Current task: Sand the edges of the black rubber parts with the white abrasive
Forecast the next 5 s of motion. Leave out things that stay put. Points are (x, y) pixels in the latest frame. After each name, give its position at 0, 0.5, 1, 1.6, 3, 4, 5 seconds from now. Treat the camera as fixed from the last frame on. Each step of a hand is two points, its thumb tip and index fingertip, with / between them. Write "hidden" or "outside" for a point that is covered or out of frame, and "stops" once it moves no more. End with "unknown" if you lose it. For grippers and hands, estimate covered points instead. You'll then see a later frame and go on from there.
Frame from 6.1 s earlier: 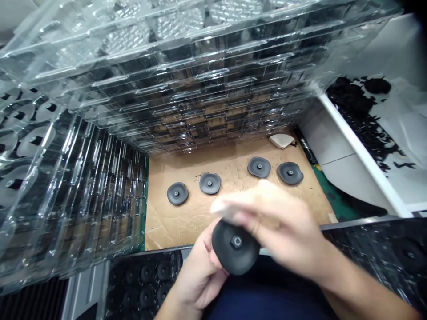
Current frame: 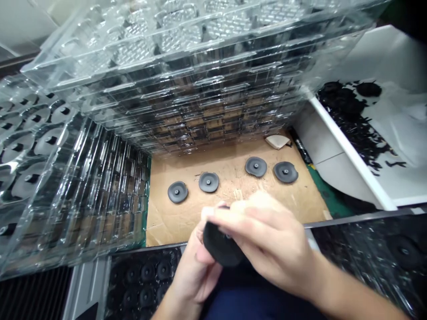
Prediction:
black rubber disc with metal center: (224, 240) (216, 226) (217, 222) (212, 217) (218, 242) (231, 237) (210, 224)
white abrasive pad: (210, 214) (245, 259) (225, 227) (248, 212) (223, 254) (270, 224) (248, 233)
left hand: (211, 237)/(219, 203) (211, 240)/(208, 203) (214, 231)/(212, 201) (195, 218)/(202, 192) (234, 238)/(240, 215) (223, 252)/(233, 209) (200, 233)/(206, 202)
right hand: (244, 225)/(223, 214) (242, 244)/(227, 239) (243, 237)/(222, 235) (252, 206)/(244, 203) (232, 260)/(217, 292) (267, 227)/(256, 214) (246, 230)/(233, 230)

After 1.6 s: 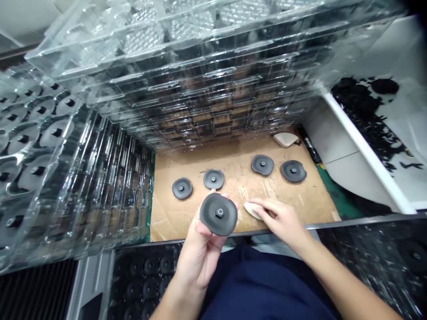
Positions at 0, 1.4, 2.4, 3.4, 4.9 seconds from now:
black rubber disc with metal center: (219, 214) (226, 240) (241, 235) (217, 221) (234, 238)
white abrasive pad: (254, 210) (234, 253) (283, 224) (256, 231) (263, 243)
left hand: (203, 215)/(207, 189) (244, 237)/(247, 213) (234, 251)/(242, 207) (209, 230)/(213, 199) (223, 250)/(230, 206)
right hand: (258, 204)/(249, 201) (245, 260)/(229, 292) (279, 226)/(269, 213) (254, 229)/(241, 228) (255, 229)/(242, 224)

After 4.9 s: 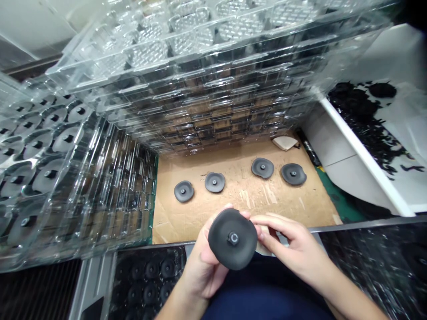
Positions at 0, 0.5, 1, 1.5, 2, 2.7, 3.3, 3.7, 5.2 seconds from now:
black rubber disc with metal center: (233, 239) (233, 212) (238, 232) (235, 229) (232, 227) (227, 208) (223, 207) hidden (225, 221)
white abrasive pad: (263, 245) (262, 242) (261, 237) (251, 214) (246, 204) (244, 201) hidden hidden (270, 215)
left hand: (222, 250)/(230, 209) (236, 227)/(233, 204) (234, 233)/(231, 205) unknown
right hand: (254, 231)/(242, 226) (238, 234)/(220, 228) (260, 239)/(244, 237) (243, 238)/(223, 248) (251, 208)/(242, 199) (247, 202)/(240, 196) (232, 227)/(211, 220) (237, 224)/(219, 237) (268, 218)/(254, 203)

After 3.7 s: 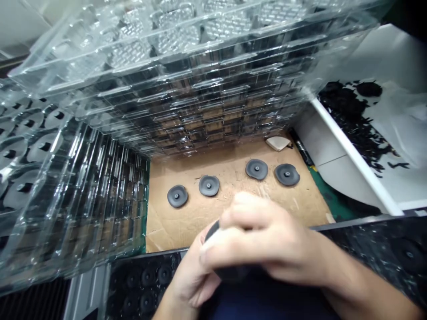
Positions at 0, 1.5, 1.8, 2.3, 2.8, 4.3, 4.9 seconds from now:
black rubber disc with metal center: hidden (218, 232) (213, 231) (215, 224) (214, 220) (223, 256) (220, 251)
white abrasive pad: hidden (264, 227) (237, 245) (220, 239) (259, 239) (211, 232) (243, 214)
right hand: (229, 238)/(211, 252) (262, 229)/(247, 215) (246, 239)/(227, 239) (241, 247)/(217, 246) (259, 233)/(246, 225) (219, 242)/(199, 253) (246, 210)/(234, 204)

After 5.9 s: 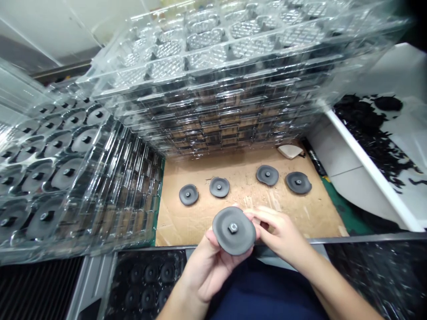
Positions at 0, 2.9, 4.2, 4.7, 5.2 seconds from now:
black rubber disc with metal center: (234, 229) (235, 231) (232, 249) (226, 228) (228, 243)
white abrasive pad: hidden (237, 202) hidden (256, 220) (247, 214)
left hand: (216, 227)/(235, 204) (228, 244)/(239, 213) (230, 233)/(236, 207) (213, 234)/(230, 205) (228, 237)/(235, 209)
right hand: (248, 221)/(237, 217) (249, 208)/(232, 208) (236, 228)/(214, 241) (258, 218)/(248, 212) (243, 228)/(219, 232)

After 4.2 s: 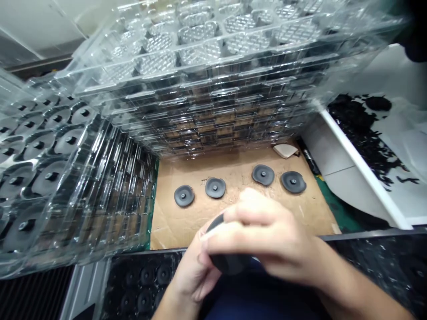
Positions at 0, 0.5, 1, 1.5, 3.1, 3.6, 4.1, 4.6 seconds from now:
black rubber disc with metal center: (228, 255) (222, 233) (224, 248) (225, 239) (234, 257) (233, 247) stops
white abrasive pad: hidden (253, 222) (243, 217) (227, 209) hidden (254, 210) (250, 212) (250, 214)
left hand: (226, 239)/(232, 210) (208, 241)/(226, 208) (223, 244)/(231, 212) (220, 246)/(228, 216) (231, 249)/(245, 222) (232, 248)/(243, 218) (234, 251)/(244, 219) (237, 251)/(245, 220)
right hand: (231, 235)/(209, 249) (254, 219)/(244, 213) (239, 235)/(214, 238) (247, 211)/(222, 217) (239, 235)/(213, 241) (258, 209)/(246, 201) (255, 212)/(243, 205) (254, 212)/(241, 205)

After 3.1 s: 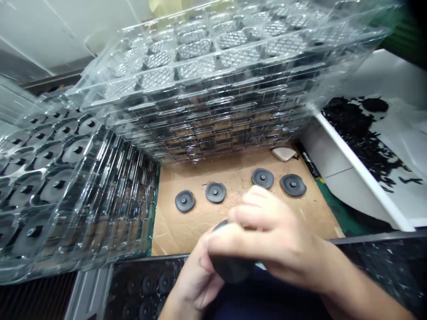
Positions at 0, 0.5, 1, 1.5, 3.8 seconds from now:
black rubber disc with metal center: (231, 260) (230, 250) (232, 249) (231, 250) hidden
white abrasive pad: hidden (251, 214) (248, 216) (248, 217) (216, 230)
right hand: (233, 238)/(209, 244) (255, 212)/(243, 205) (252, 216)/(241, 209) (252, 216)/(240, 209) (220, 254)/(208, 267)

